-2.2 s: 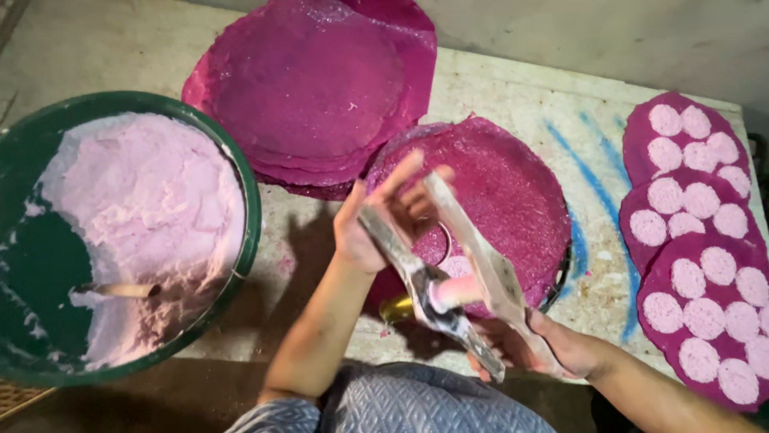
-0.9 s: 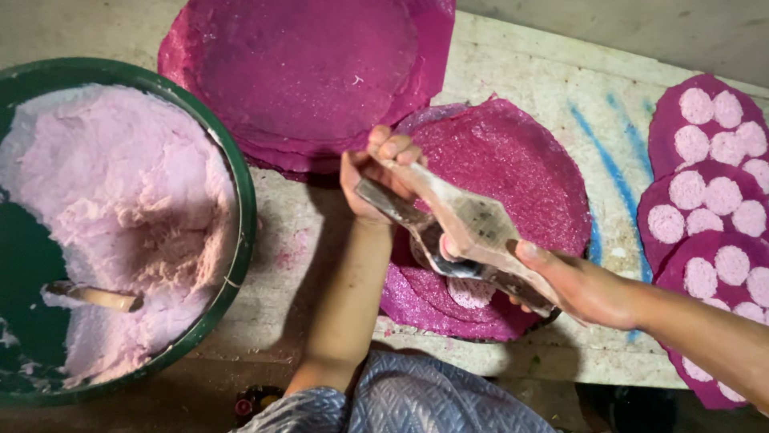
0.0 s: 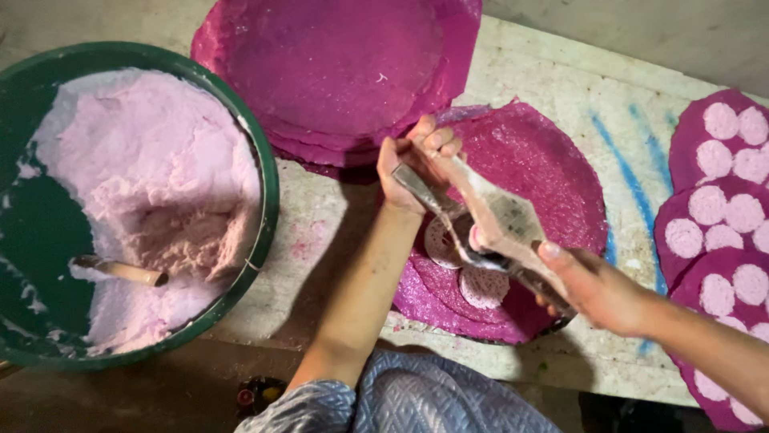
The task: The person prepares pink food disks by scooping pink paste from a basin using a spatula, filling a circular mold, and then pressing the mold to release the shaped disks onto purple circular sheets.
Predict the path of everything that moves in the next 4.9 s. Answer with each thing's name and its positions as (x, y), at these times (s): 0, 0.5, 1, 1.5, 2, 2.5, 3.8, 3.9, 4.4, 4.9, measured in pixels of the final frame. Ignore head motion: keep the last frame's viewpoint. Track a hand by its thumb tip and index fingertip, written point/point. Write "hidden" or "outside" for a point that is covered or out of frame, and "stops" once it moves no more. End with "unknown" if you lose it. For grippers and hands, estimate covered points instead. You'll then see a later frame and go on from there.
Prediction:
metal press body with brass barrel: (471, 241) (470, 215) (552, 226) (606, 231) (480, 214) (434, 181) (453, 164) (453, 157) (533, 140) (661, 231)
wooden press plunger: (507, 220) (504, 204) (642, 255) (691, 266) (524, 196) (462, 159) (475, 144) (476, 136) (576, 154) (705, 246)
white ring mold: (448, 243) (448, 243) (451, 240) (444, 185) (442, 183) (442, 183) (442, 183) (442, 183) (439, 186) (481, 163)
left hand: (390, 132)/(417, 135) (404, 95)/(427, 113) (445, 276)/(445, 191) (445, 221)/(438, 139) (377, 103)/(461, 76) (350, 98)/(367, 96) (373, 78)/(387, 83) (375, 67)/(390, 77) (423, 214)/(446, 135) (471, 195)/(498, 124)
right hand: (542, 243)/(527, 286) (540, 232)/(519, 248) (680, 319)/(565, 257) (717, 325)/(597, 250) (556, 218)/(524, 255) (499, 172)/(510, 221) (504, 158)/(518, 197) (504, 155)/(516, 186) (620, 197)/(550, 203) (721, 297)/(627, 265)

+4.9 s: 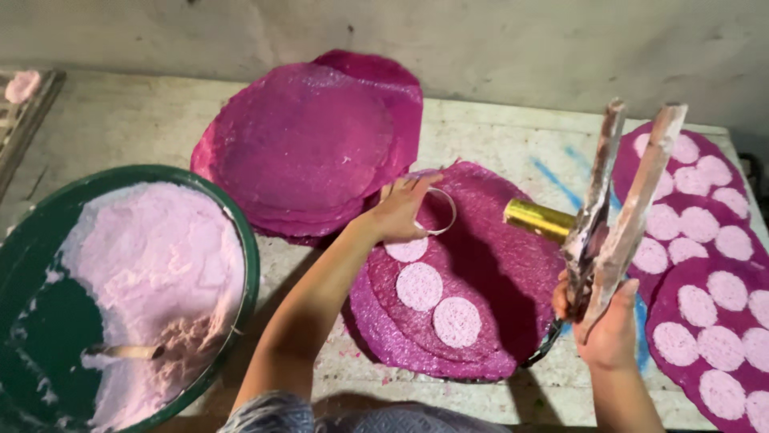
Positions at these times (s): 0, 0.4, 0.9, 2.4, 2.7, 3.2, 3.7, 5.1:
metal press body with brass barrel: (582, 241) (536, 267) (466, 428) outside outside outside (24, 361) outside
wooden press plunger: (618, 247) (574, 276) outside outside outside outside (42, 296) outside
wooden-handled spatula: (126, 351) (126, 351) (126, 351) (92, 307) (113, 338) (86, 329) (32, 345) outside
left hand: (425, 238)/(435, 177) (492, 290)/(513, 216) (434, 416)/(442, 385) outside outside outside (58, 360)/(27, 324) outside
right hand: (639, 287)/(567, 277) (590, 347)/(566, 315) outside/(554, 421) (114, 310)/(111, 306) (128, 334)/(141, 331) (104, 341)/(98, 332) (36, 366)/(14, 347) (23, 322)/outside

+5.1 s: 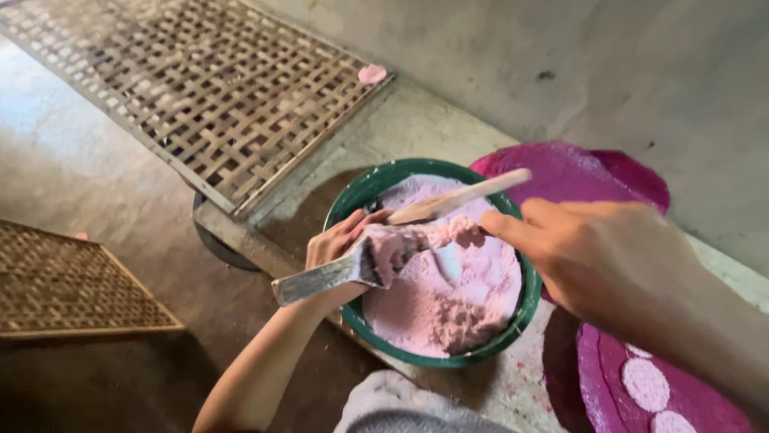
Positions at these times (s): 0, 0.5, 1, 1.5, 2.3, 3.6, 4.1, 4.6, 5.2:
metal press body with brass barrel: (375, 259) (361, 239) (357, 206) (349, 184) (605, 393) outside outside (730, 404) (716, 370)
wooden press plunger: (423, 213) (404, 194) (372, 145) (363, 129) outside outside outside outside outside
white ring mold: (680, 320) (680, 320) (680, 320) (680, 320) (680, 320) (680, 320) (643, 364) (647, 356) (647, 356)
wooden-handled spatula: (454, 232) (428, 248) (410, 274) (418, 274) (403, 291) stops
round tray lined with purple sheets: (667, 385) (667, 385) (667, 385) (667, 385) (667, 385) (656, 385) (692, 379) stops
left hand: (387, 259)/(379, 217) (372, 230)/(376, 216) (375, 210)/(357, 188) (348, 181)/(335, 155) (597, 420)/(596, 385) (577, 353)/(564, 339) (621, 393)/(624, 326) (718, 333)/(690, 298) (676, 282)/(690, 272)
right hand: (558, 260)/(505, 224) (494, 275)/(463, 250) (445, 301)/(430, 275) (447, 306)/(434, 287) outside outside outside outside outside/(762, 423)

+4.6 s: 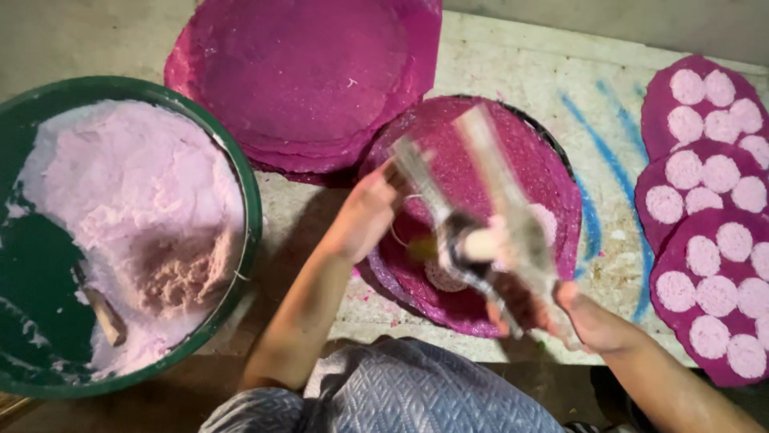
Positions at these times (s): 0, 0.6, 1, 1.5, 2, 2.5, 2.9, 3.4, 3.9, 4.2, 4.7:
metal press body with brass barrel: (459, 247) (447, 216) (414, 215) (425, 192) (432, 214) (424, 194) (467, 194) (531, 191) (449, 179) (402, 158) (415, 147)
wooden press plunger: (524, 244) (495, 193) (450, 196) (458, 181) (464, 196) (454, 183) (517, 204) (582, 202) (475, 161) (426, 137) (436, 128)
white ring mold: (415, 221) (415, 221) (415, 221) (415, 221) (415, 221) (415, 221) (413, 216) (410, 156) (404, 162) stops
left hand: (407, 193)/(413, 146) (362, 148)/(376, 126) (316, 134)/(339, 127) (337, 106)/(364, 106) (355, 121)/(371, 122) (351, 98)/(375, 103) (408, 237)/(403, 169) (419, 195)/(402, 110) (337, 66)/(391, 72) (299, 71)/(330, 83) (330, 70)/(347, 82)
right hand: (552, 277)/(490, 286) (539, 214)/(523, 226) (491, 209)/(491, 265) (490, 201)/(484, 230) (493, 214)/(493, 250) (484, 206)/(473, 210) (552, 251)/(499, 235) (610, 243)/(536, 220) (514, 174)/(493, 218) (459, 145)/(478, 194) (461, 137)/(474, 161)

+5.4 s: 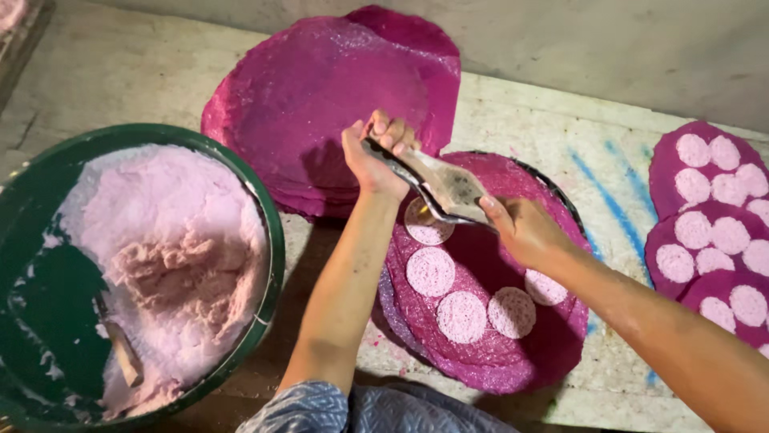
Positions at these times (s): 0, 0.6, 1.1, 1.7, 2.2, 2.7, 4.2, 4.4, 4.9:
metal press body with brass barrel: (439, 204) (498, 201) (674, 328) (728, 398) (650, 376) outside outside outside outside
wooden press plunger: (457, 188) (531, 207) (707, 346) (765, 421) (689, 391) outside outside outside outside
white ring mold: (429, 220) (434, 230) (472, 234) (487, 258) (481, 281) stops
wooden-handled spatula: (120, 345) (120, 345) (120, 345) (120, 345) (120, 345) (120, 345) (75, 246) (73, 244) (117, 298)
left hand: (363, 124)/(378, 137) (437, 201)/(408, 177) (478, 253)/(449, 200) (484, 248)/(478, 234) (524, 339)/(558, 286) outside outside outside outside
right hand: (487, 198)/(500, 228) (562, 244)/(515, 247) (715, 396)/(628, 354) outside/(678, 401) outside/(619, 398) outside (60, 259)/(84, 260) (58, 242)/(69, 244) (105, 318)/(118, 312)

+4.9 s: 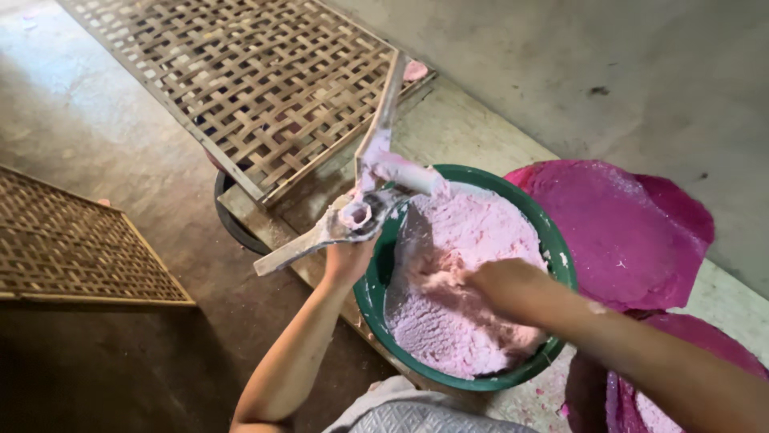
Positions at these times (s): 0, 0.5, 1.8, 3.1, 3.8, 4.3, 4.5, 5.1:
metal press body with brass barrel: (356, 218) (446, 272) (432, 278) (425, 233) (407, 239) (505, 342) (548, 383) outside
wooden press plunger: (375, 153) (482, 235) (480, 242) (446, 136) (429, 171) (614, 298) (756, 425) outside
wooden-handled spatula: (457, 279) (489, 269) (468, 280) (463, 267) (548, 202) (470, 274) stops
left hand: (382, 219)/(373, 197) (454, 287)/(452, 236) (438, 291)/(446, 249) (436, 217)/(416, 164) (426, 254)/(393, 186) (503, 382)/(531, 358) (570, 429)/(572, 383) outside
right hand: (481, 294)/(476, 292) (505, 298)/(508, 278) (502, 318)/(493, 301) (493, 303)/(483, 277) (576, 266)/(574, 239) (681, 322)/(657, 239) outside outside

